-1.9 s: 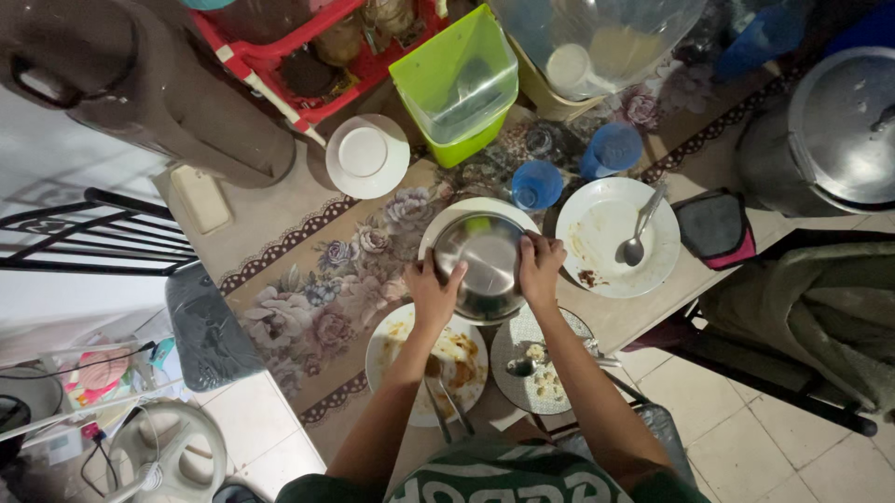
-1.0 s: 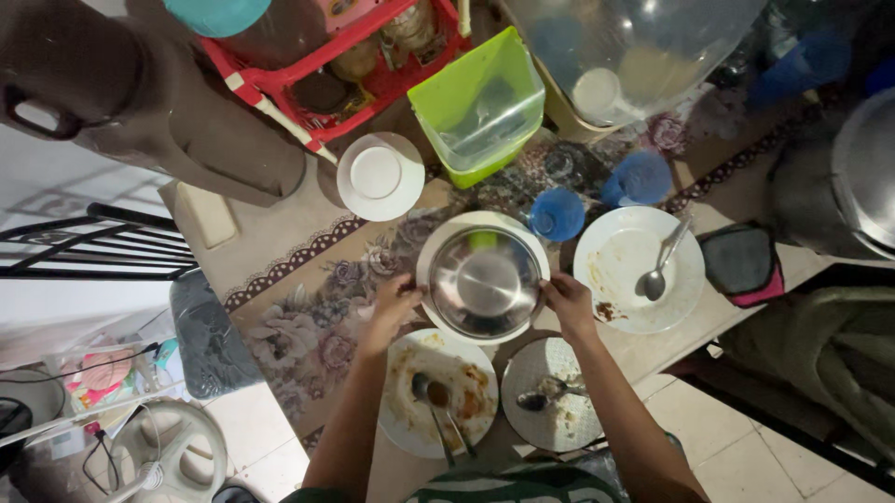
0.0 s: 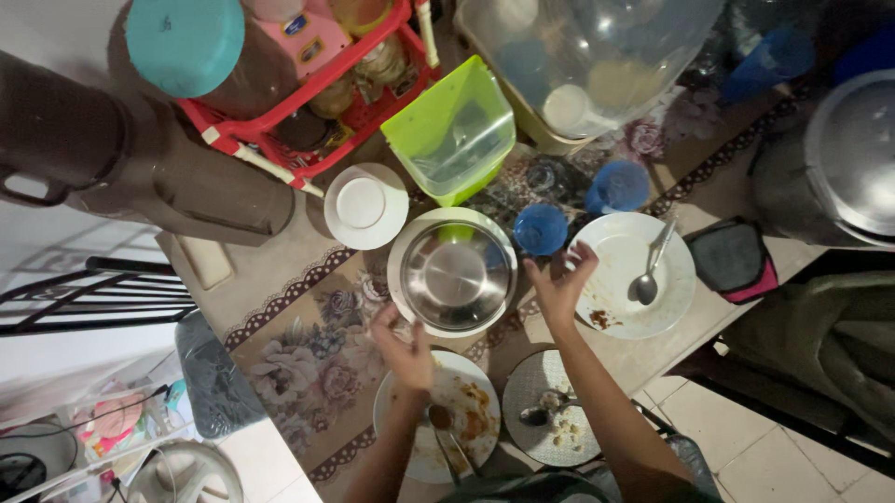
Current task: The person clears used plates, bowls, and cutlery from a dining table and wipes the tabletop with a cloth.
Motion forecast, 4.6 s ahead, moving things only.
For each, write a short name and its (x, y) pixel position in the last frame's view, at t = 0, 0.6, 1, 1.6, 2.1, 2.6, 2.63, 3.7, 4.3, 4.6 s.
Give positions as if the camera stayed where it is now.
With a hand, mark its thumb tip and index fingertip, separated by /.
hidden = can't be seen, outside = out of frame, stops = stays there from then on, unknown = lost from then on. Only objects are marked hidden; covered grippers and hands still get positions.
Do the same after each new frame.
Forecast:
blue plastic cup: (538, 229) (595, 245) (737, 300) (768, 271) (757, 158) (709, 159) (712, 159) (662, 134) (644, 158) (637, 165)
blue plastic cup: (617, 189) (617, 189) (617, 189) (617, 189) (628, 189) (658, 188) (666, 185) (614, 161) hidden hidden
blue plastic cup: (768, 63) (768, 63) (768, 63) (768, 63) (768, 63) (768, 63) (768, 63) (636, 161) hidden hidden
left hand: (418, 323)/(390, 310) (544, 355)/(541, 343) (589, 375)/(576, 378) (672, 339)/(676, 322) (697, 203)/(640, 160) (713, 180)/(682, 134) (725, 178)/(692, 130) (721, 137)/(651, 105) (683, 167)/(636, 130) (681, 172)/(613, 142)
right hand: (531, 262)/(576, 246) (565, 259)/(610, 230) (687, 311)/(754, 286) (728, 286)/(795, 263) (730, 184)/(785, 126) (699, 196)/(742, 124) (721, 181)/(762, 115) (658, 200)/(648, 187) (719, 174)/(716, 154) (712, 113)/(720, 91)

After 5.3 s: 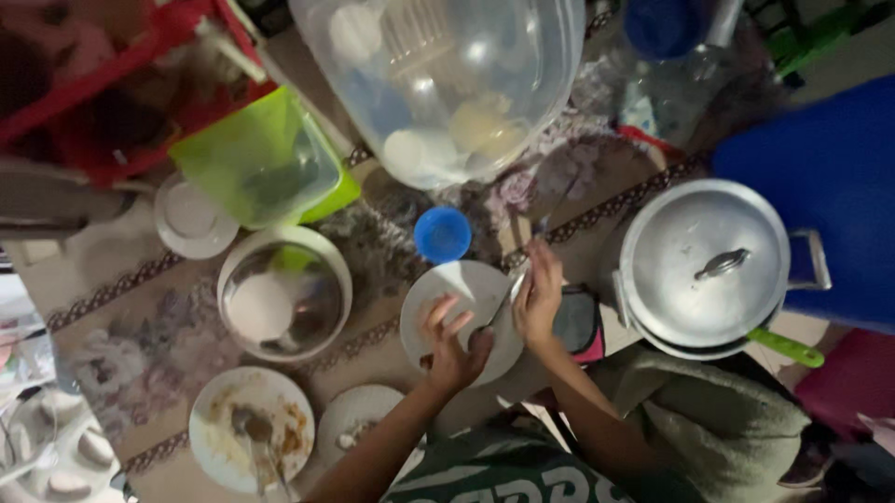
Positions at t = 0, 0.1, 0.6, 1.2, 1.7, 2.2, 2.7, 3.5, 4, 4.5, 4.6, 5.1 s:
white plate with brown scraps: (463, 323) (463, 323) (463, 323) (463, 323) (463, 323) (467, 327) (459, 360) (355, 435) (297, 419) (276, 436) (277, 438) (283, 446)
metal spoon: (496, 316) (496, 316) (496, 316) (496, 316) (496, 316) (496, 316) (496, 316) (326, 500) outside (324, 502) outside outside
metal spoon: (538, 235) (515, 271) (492, 312) (492, 315) (492, 315) (492, 315) (492, 315) (351, 479) (316, 497) (333, 490) outside outside
left hand: (485, 327)/(469, 313) (478, 339)/(466, 326) (366, 365)/(367, 359) (342, 438)/(339, 444) (359, 435)/(351, 430) (363, 429)/(355, 423) (363, 401)/(355, 408) (295, 404)/(313, 388) (251, 421)/(277, 392) (240, 440)/(269, 410) (242, 441)/(271, 412) (248, 448)/(277, 416)
right hand: (536, 266)/(537, 245) (518, 307)/(516, 293) (460, 367)/(453, 348) (440, 440)/(442, 423) (448, 424)/(453, 401) (497, 351)/(495, 338) (518, 381)/(517, 364) (367, 429)/(344, 417) (375, 471)/(373, 460) (404, 458)/(405, 451) (380, 471)/(382, 460) (385, 472)/(384, 456)

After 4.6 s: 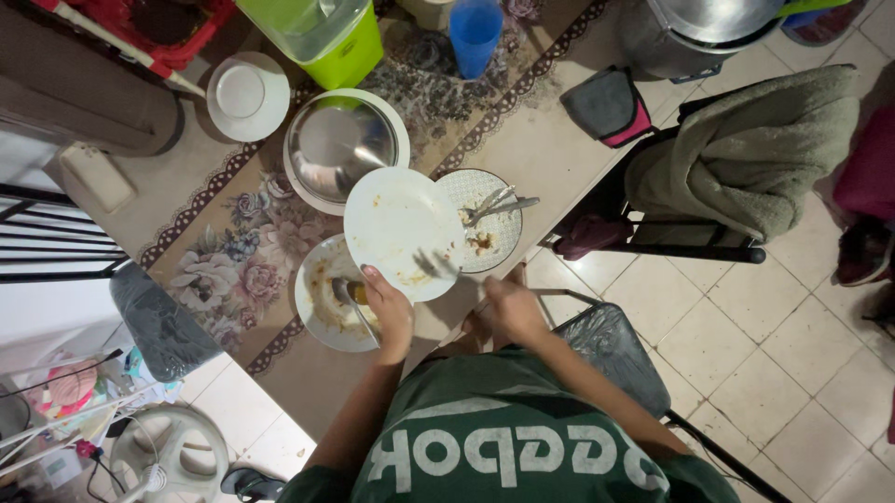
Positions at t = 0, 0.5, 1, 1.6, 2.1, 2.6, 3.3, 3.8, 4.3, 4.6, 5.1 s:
white plate with brown scraps: (404, 235) (414, 233) (412, 234) (383, 260) (385, 260) (431, 238) (496, 168) stops
patterned plate with dark rim: (474, 221) (474, 221) (474, 221) (474, 221) (478, 222) (601, 169) (608, 161) (574, 173) (559, 180) (548, 166) (539, 157)
white plate smeared with orange sauce: (351, 292) (351, 292) (351, 292) (351, 292) (351, 292) (351, 292) (351, 292) (356, 299) (368, 290) (400, 239) (429, 192)
metal spoon: (450, 271) (460, 275) (508, 256) (575, 152) stops
metal spoon: (456, 268) (463, 272) (509, 254) (634, 183) stops
left hand: (367, 269)/(381, 257) (375, 269)/(388, 256) (362, 270)/(377, 256) (315, 301)/(335, 278) (313, 303)/(330, 279) (364, 271)/(382, 254) (442, 197)/(444, 204) (295, 323)/(300, 323) (320, 318)/(318, 309) (345, 274)/(347, 267) (376, 231)/(374, 223)
right hand: (494, 297)/(492, 288) (498, 300)/(493, 287) (518, 284)/(519, 276) (535, 232)/(537, 231) (514, 239)/(513, 238) (638, 213)/(638, 207) (642, 210)/(644, 212) (613, 213)/(612, 212) (601, 212)/(601, 211) (590, 199)/(591, 200) (574, 184)/(576, 182)

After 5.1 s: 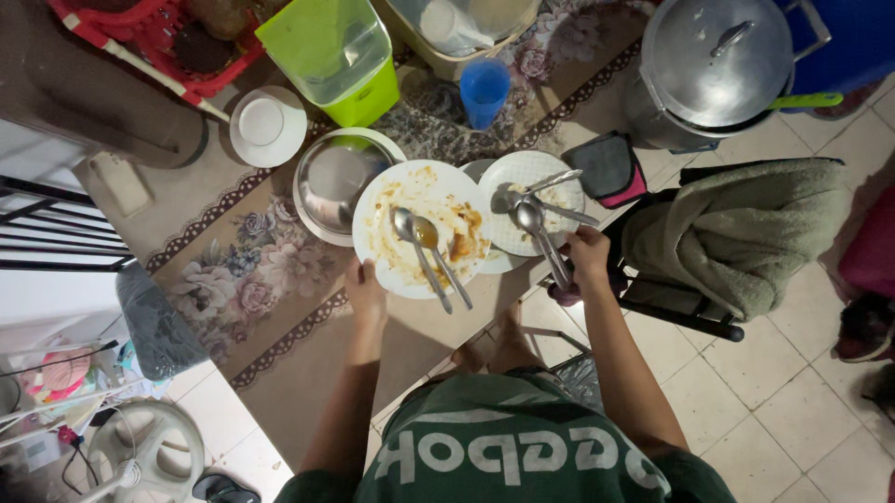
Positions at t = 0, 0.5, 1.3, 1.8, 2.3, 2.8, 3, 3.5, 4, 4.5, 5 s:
patterned plate with dark rim: (531, 204) (539, 211) (499, 221) stops
white plate smeared with orange sauce: (422, 229) (428, 260) (406, 233) (407, 228) (449, 221) (434, 216) (428, 227) (450, 240) (460, 244) (457, 241) (452, 238)
pair of sauce-stained metal spoons: (428, 253) (428, 253) (428, 253) (428, 253) (460, 211) (479, 228) (499, 222) (469, 237) (490, 229) (493, 242) (509, 234)
left hand: (370, 261)/(369, 253) (377, 288)/(379, 280) (358, 266)/(360, 259) (362, 267)/(365, 260) (410, 259)/(412, 256) (404, 257)/(403, 255) (396, 265)/(395, 266) (417, 277)/(412, 274) (424, 277)/(420, 276) (422, 270)/(417, 267) (418, 267)/(414, 265)
right hand: (566, 231)/(568, 228) (577, 241)/(579, 237) (543, 236)/(541, 235) (531, 238)/(536, 226) (500, 261)/(502, 242) (518, 285)/(516, 268) (528, 278)/(529, 261) (493, 277)/(493, 270) (507, 270)/(497, 275) (511, 298)/(508, 281) (523, 296)/(524, 279)

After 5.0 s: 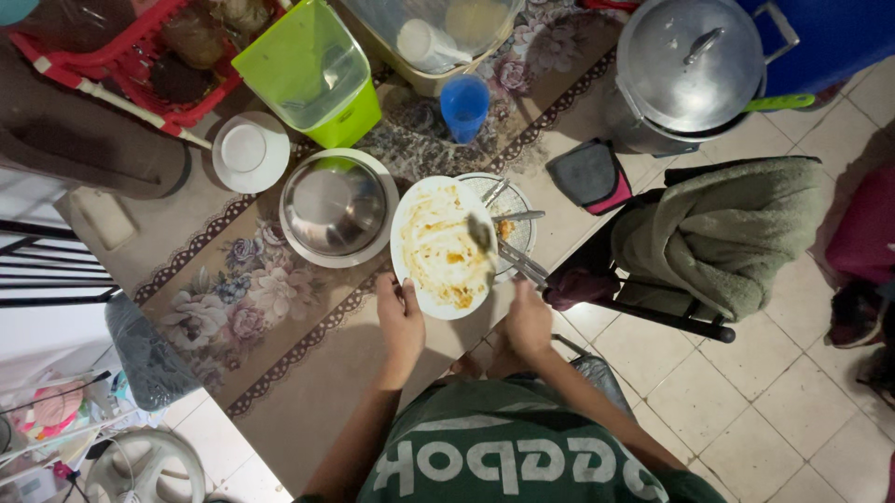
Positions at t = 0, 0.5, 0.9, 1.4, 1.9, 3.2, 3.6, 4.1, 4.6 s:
white plate smeared with orange sauce: (443, 247) (421, 216) (414, 202) (425, 227) (438, 252) (418, 260) (371, 267) (370, 272) (356, 274)
pair of sauce-stained metal spoons: (492, 247) (499, 235) (492, 241) (496, 245) (500, 239) (498, 239) (496, 234) (500, 220) (517, 200)
left hand: (409, 279)/(406, 277) (388, 251)/(385, 250) (384, 239)/(379, 238) (387, 261)/(385, 258) (400, 280)/(395, 277) (368, 288)/(371, 285) (324, 304)/(326, 306) (325, 315)/(328, 314) (313, 324)/(318, 323)
right hand: (517, 300)/(517, 284) (525, 281)/(527, 275) (525, 289)/(523, 279) (527, 283)/(527, 277) (520, 280)/(520, 267) (530, 293)/(524, 281) (519, 281)/(517, 265) (540, 222)/(546, 210) (534, 232)/(530, 236)

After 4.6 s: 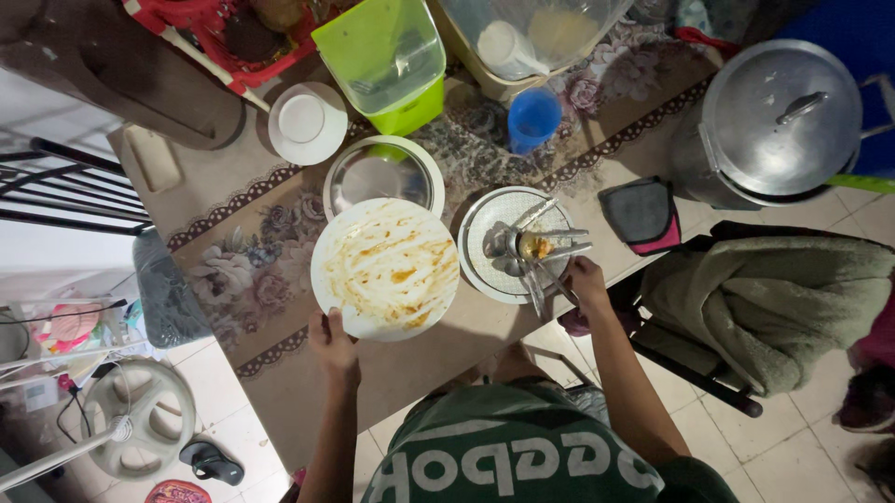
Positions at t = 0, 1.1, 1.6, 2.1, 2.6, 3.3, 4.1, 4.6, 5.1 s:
white plate with brown scraps: (516, 245) (611, 253) (538, 241) (522, 233) (518, 228) (524, 228) (524, 228) (516, 245) (472, 284)
patterned plate with dark rim: (519, 243) (614, 251) (542, 237) (525, 231) (521, 226) (526, 226) (526, 226) (520, 245) (476, 284)
white plate smeared with orange sauce: (385, 270) (493, 267) (514, 238) (515, 235) (515, 229) (520, 228) (520, 228) (513, 246) (469, 285)
left hand: (333, 311)/(338, 312) (436, 281)/(435, 278) (462, 254)/(464, 246) (466, 253)/(466, 248) (467, 246)/(470, 239) (470, 303)/(467, 292) (476, 269)/(472, 260) (470, 277)/(468, 267) (426, 316)/(415, 305)
right hand: (566, 259)/(560, 262) (670, 292)/(667, 283) (590, 267)/(588, 265) (571, 258)/(566, 250) (561, 250)/(567, 250) (489, 346)/(487, 324) (563, 266)/(556, 245) (573, 262)/(575, 253) (598, 281)/(602, 269)

